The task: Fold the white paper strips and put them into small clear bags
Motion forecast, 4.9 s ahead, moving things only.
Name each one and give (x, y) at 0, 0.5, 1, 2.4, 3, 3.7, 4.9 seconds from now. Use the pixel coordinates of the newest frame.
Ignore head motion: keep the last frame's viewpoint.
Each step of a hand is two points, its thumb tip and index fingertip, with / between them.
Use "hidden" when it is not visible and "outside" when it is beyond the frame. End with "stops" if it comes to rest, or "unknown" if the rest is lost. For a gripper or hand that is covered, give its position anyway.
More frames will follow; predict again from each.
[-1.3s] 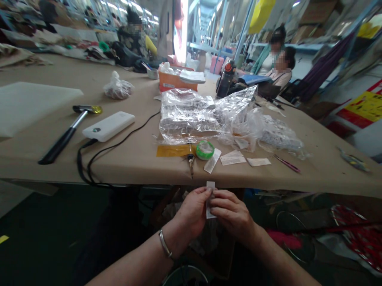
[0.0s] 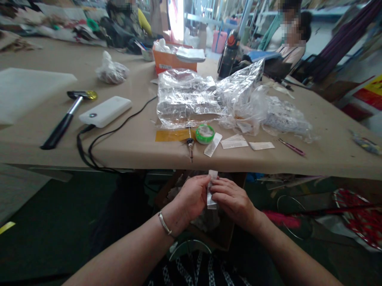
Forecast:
white label strip: (211, 196) (211, 190) (212, 192) (210, 199) (213, 207) (202, 199) (191, 169)
white label strip: hidden (264, 143) (265, 156) hidden hidden hidden hidden
left hand: (215, 177)/(219, 177) (216, 179)/(218, 179) (217, 181)/(220, 181) (218, 184)/(224, 187) (223, 195)/(227, 198) (211, 184)/(213, 191) (191, 168)/(194, 170)
right hand: (218, 198)/(212, 199) (248, 159)/(257, 144) (264, 163)/(259, 160) (225, 187)/(223, 176) (219, 199)/(212, 190) (212, 184)/(210, 178) (195, 167)/(196, 170)

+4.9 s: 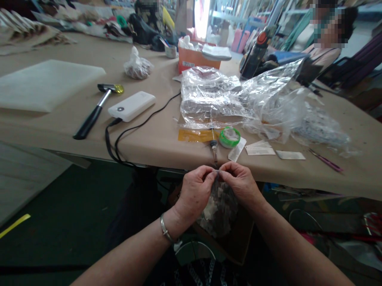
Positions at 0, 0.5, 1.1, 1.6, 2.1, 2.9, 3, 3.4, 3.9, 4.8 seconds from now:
white label strip: hidden hidden hidden (235, 153) (235, 185) (235, 193) (233, 198) (235, 201) (232, 194) (233, 199)
white label strip: hidden hidden hidden hidden hidden (251, 177) (240, 190) (236, 193) hidden hidden
left hand: (216, 173)/(219, 176) (213, 169)/(217, 173) (215, 170)/(218, 174) (212, 183)/(216, 183) (239, 175)/(239, 178) (240, 183)/(244, 182) (242, 184)/(245, 182) (242, 184)/(243, 183) (238, 185)/(242, 184) (242, 187)/(242, 188)
right hand: (220, 173)/(220, 175) (220, 169)/(220, 172) (219, 171)/(219, 172) (237, 166)/(234, 156) (241, 200)/(234, 197) (257, 185)/(249, 184) (246, 201)/(239, 200) (243, 204)/(234, 205) (256, 195)/(256, 177) (240, 210)/(232, 208)

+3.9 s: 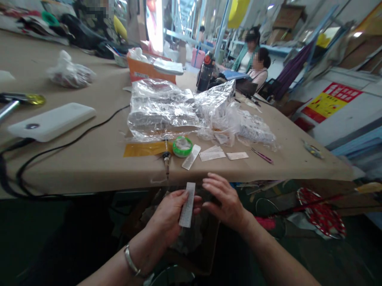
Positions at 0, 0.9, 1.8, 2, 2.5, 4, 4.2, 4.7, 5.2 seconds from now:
white label strip: (187, 205) (185, 211) (183, 210) (187, 214) (185, 223) (168, 191) (168, 186) (167, 184) (168, 183)
left hand: (193, 194)/(196, 192) (195, 196)/(195, 197) (190, 196)/(192, 197) (193, 199)/(198, 201) (195, 209)/(196, 217) (169, 195)/(174, 195) (167, 188)/(170, 190) (165, 184)/(170, 187) (165, 180)/(169, 185)
right hand: (205, 201)/(204, 184) (191, 221)/(184, 221) (191, 219)/(190, 210) (196, 197)/(198, 196) (191, 204)/(191, 199) (172, 189)/(172, 192) (171, 186)/(171, 187) (171, 182)/(171, 185) (172, 180)/(172, 182)

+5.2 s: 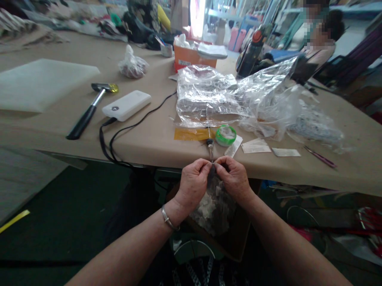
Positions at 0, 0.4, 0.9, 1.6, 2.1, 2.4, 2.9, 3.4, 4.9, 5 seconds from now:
white label strip: hidden hidden (235, 153) (231, 190) (234, 198) (234, 201) (230, 196) (230, 199) (231, 211) (231, 212)
white label strip: hidden hidden hidden (257, 146) (243, 182) (235, 194) hidden hidden hidden hidden
white label strip: hidden hidden hidden hidden hidden hidden (293, 150) (294, 159) hidden hidden
left hand: (210, 164)/(214, 169) (209, 173)/(212, 176) (220, 181)/(222, 186) (234, 179)/(236, 178) (240, 184)/(242, 183) (241, 187)/(241, 187) (234, 185)/(237, 186) (234, 188)/(237, 189) (242, 199)/(245, 206) (242, 202)/(243, 208)
right hand: (216, 165)/(216, 167) (228, 172)/(226, 171) (239, 165)/(232, 162) (246, 163)/(250, 149) (249, 190)/(242, 191) (239, 205)/(233, 206) (267, 172)/(274, 155) (294, 170)/(288, 167) (236, 193)/(239, 197) (235, 195)/(239, 199)

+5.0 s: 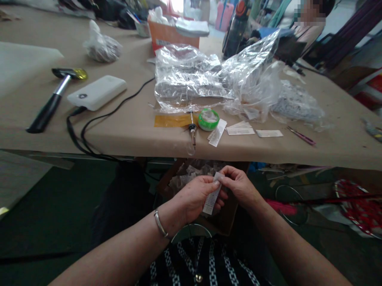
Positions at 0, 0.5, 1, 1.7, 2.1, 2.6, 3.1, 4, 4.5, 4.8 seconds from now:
white label strip: (213, 193) (211, 192) (212, 196) (204, 192) (201, 191) (194, 169) (194, 155) (193, 150) hidden hidden
left hand: (223, 183)/(225, 188) (221, 182)/(222, 187) (222, 185)/(223, 194) (215, 180)/(215, 187) (210, 178)/(212, 184) (199, 169)/(202, 177) (190, 154)/(195, 158) (191, 149)/(194, 154) (191, 164)/(194, 158) (201, 168)/(203, 172)
right hand: (217, 177)/(222, 181) (218, 182)/(213, 170) (218, 189)/(207, 179) (213, 184)/(210, 169) (210, 174)/(209, 174) (198, 165)/(199, 169) (196, 154)/(197, 158) (197, 149)/(196, 153) (217, 149)/(215, 140) (219, 146)/(214, 144)

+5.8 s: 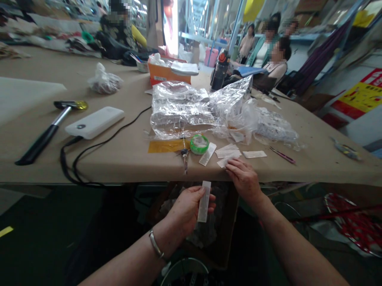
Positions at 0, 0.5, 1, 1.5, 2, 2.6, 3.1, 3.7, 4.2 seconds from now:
white label strip: (204, 202) (206, 203) (207, 203) (205, 214) (199, 211) (199, 213) (208, 210) (213, 211) (212, 213)
white label strip: (226, 161) (225, 163) (225, 174) (208, 203) hidden hidden hidden hidden hidden
white label strip: hidden hidden hidden hidden (252, 153) (253, 153) (264, 157) (274, 164) (217, 211)
left hand: (206, 188)/(211, 190) (208, 189)/(212, 191) (211, 190)/(215, 191) (214, 197)/(213, 201) (204, 197)/(206, 198) (204, 199)/(205, 200) (212, 200)/(213, 199) (218, 201)/(220, 199) (218, 200)/(218, 199)
right hand: (228, 171)/(225, 167) (224, 169)/(222, 166) (223, 183)/(220, 185) (210, 221)/(205, 227) (204, 170)/(200, 158) (247, 159)/(246, 156) (257, 168)/(254, 168) (260, 169)/(255, 167) (216, 223)/(209, 224)

